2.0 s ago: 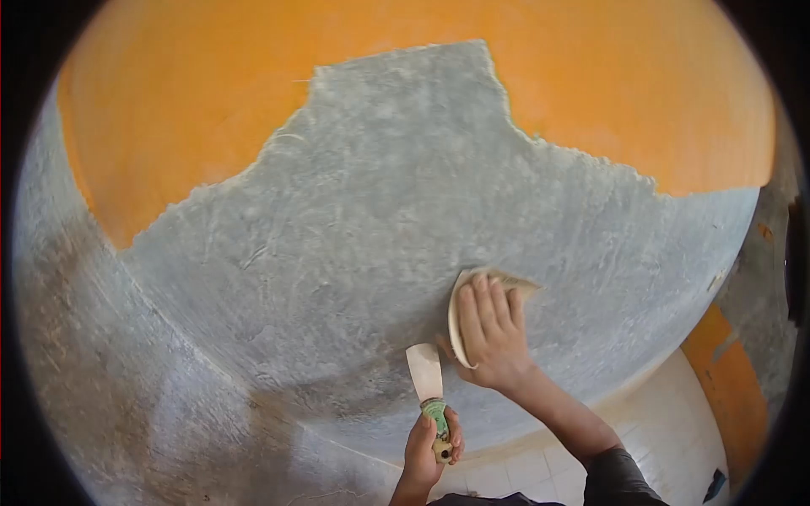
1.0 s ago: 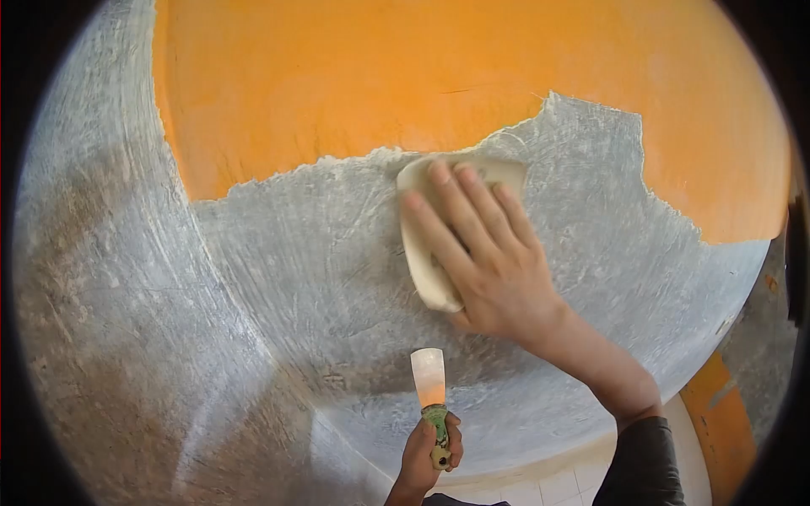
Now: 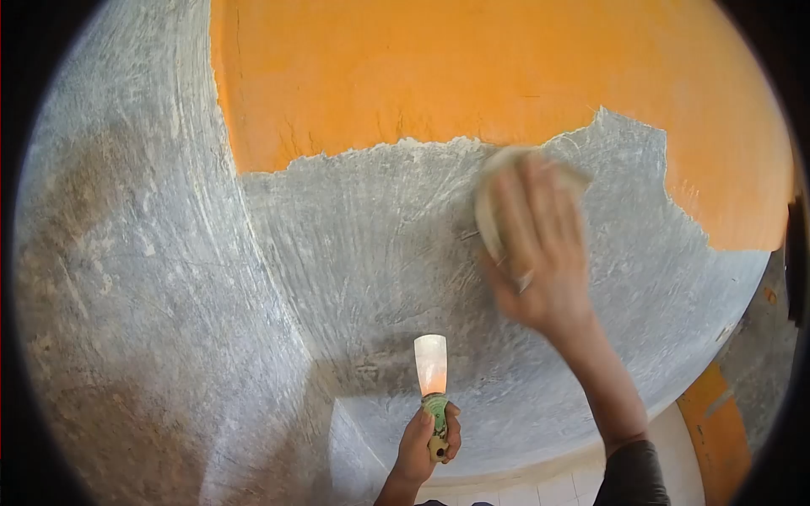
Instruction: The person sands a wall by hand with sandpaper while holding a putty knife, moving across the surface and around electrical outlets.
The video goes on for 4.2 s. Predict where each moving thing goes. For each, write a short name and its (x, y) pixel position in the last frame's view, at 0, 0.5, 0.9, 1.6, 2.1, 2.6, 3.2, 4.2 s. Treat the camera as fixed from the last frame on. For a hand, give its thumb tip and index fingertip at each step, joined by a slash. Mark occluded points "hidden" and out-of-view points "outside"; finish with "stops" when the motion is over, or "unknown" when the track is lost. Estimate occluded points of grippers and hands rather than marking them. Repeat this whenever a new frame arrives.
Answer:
putty knife with green handle: (434, 396) (441, 396) (445, 398) (446, 402) (447, 404) (452, 407) (476, 406) (554, 392)
folded beige sandpaper sheet: (526, 209) (506, 211) (495, 235) (490, 237) (522, 310) (533, 369) (572, 359) (612, 354)
left hand: (423, 410)/(455, 411) (430, 410)/(461, 413) (433, 411)/(462, 417) (435, 411)/(463, 418) (438, 416)/(465, 420) (446, 421)/(468, 423) (479, 419)/(492, 422) (559, 402)/(560, 408)
right hand: (502, 243)/(503, 177) (471, 239)/(500, 166) (456, 273)/(479, 202) (454, 269)/(474, 200) (487, 334)/(511, 284) (504, 375)/(529, 342) (543, 366)/(573, 336) (585, 359)/(614, 333)

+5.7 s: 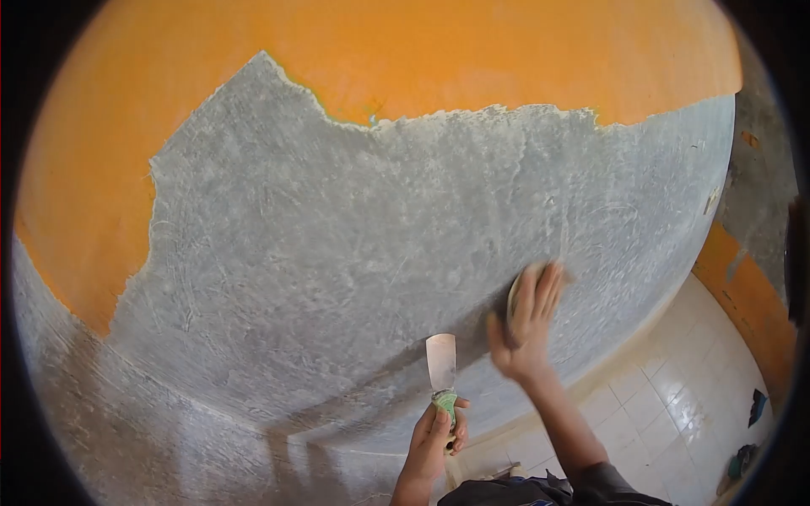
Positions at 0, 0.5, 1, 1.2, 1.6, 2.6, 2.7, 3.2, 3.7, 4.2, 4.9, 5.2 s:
putty knife with green handle: (443, 391) (447, 392) (448, 393) (448, 393) (451, 391) (400, 409) (386, 413) (346, 426) (334, 438) (328, 441) (333, 442) (343, 441)
folded beige sandpaper sheet: (533, 301) (542, 301) (545, 286) (530, 302) (586, 239) (454, 273) (437, 314) (371, 319) (368, 349) (360, 383) (388, 419) (392, 397)
left hand: (440, 410)/(464, 405) (444, 410)/(467, 406) (447, 411)/(469, 407) (448, 411)/(470, 407) (450, 407)/(473, 404) (396, 427)/(425, 418) (383, 432)/(413, 422) (341, 443)/(370, 435) (331, 450)/(355, 446) (325, 453)/(348, 449) (328, 451)/(352, 448) (338, 452)/(361, 449)
right hand: (488, 320)/(521, 271) (503, 314)/(540, 271) (501, 307)/(534, 256) (491, 320)/(526, 274) (541, 261)/(585, 214) (415, 319)/(424, 258) (405, 338)/(412, 290) (342, 342)/(347, 294) (338, 366)/(352, 329) (338, 400)/(346, 373) (373, 428)/(376, 406) (367, 403)/(384, 378)

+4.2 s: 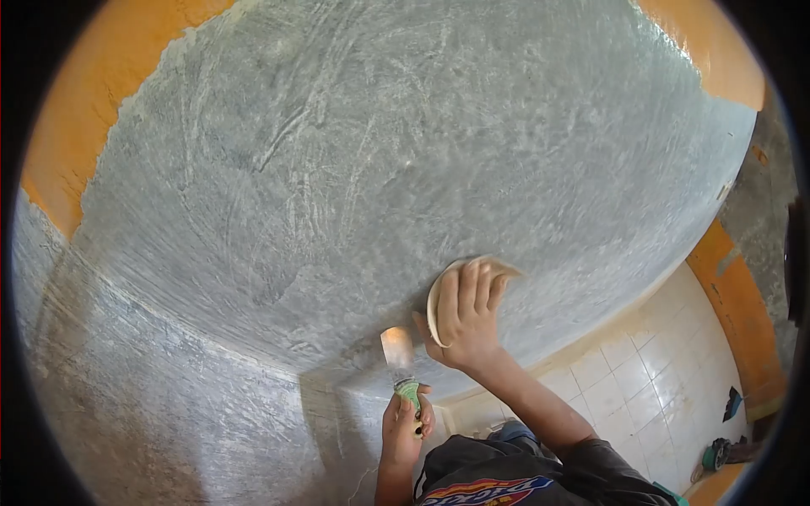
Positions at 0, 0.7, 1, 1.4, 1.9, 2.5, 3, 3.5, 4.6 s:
putty knife with green handle: (404, 381) (407, 382) (417, 381) (425, 378) (435, 375) (489, 347) (540, 321) (565, 308) (577, 302)
folded beige sandpaper sheet: (464, 295) (461, 350) (485, 317) (516, 292) (544, 289) (541, 313) (576, 294) (578, 299) (646, 219)
right hand: (427, 322)/(450, 280) (439, 363)/(448, 334) (447, 327)/(479, 293) (471, 309)/(514, 271) (501, 298)/(543, 266) (514, 315)/(552, 290) (545, 298)/(584, 273) (553, 302)/(583, 276) (612, 228)/(649, 195)

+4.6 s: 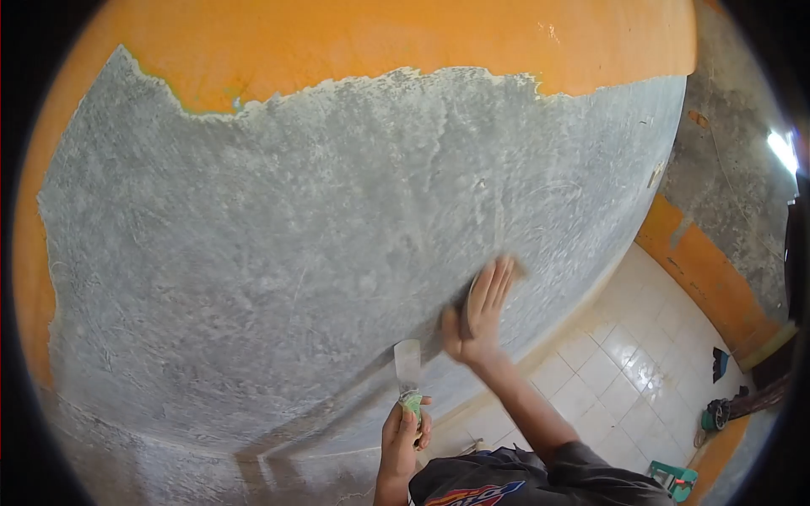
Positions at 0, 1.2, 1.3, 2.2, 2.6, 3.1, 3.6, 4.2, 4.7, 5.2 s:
putty knife with green handle: (409, 393) (394, 403) (394, 401) (392, 402) (392, 405) (392, 405) (386, 408) (374, 415) (343, 436) (305, 454)
folded beige sandpaper sheet: (489, 292) (467, 290) (457, 345) (459, 331) (477, 287) (456, 314) (462, 322) (439, 365) (406, 381) (363, 401)
left hand: (408, 409)/(428, 402) (390, 418)/(414, 407) (392, 417)/(415, 407) (391, 417)/(412, 407) (388, 420)/(412, 410) (387, 419)/(411, 409) (384, 423)/(406, 411) (370, 431)/(397, 421) (338, 448)/(366, 444) (299, 467)/(328, 463)
right hand: (445, 310)/(487, 265) (419, 314)/(457, 259) (428, 363)/(448, 329) (424, 345)/(458, 307) (430, 307)/(475, 258) (412, 337)/(448, 292) (424, 338)/(461, 297) (413, 382)/(427, 347) (381, 400)/(393, 368) (346, 415)/(352, 386)

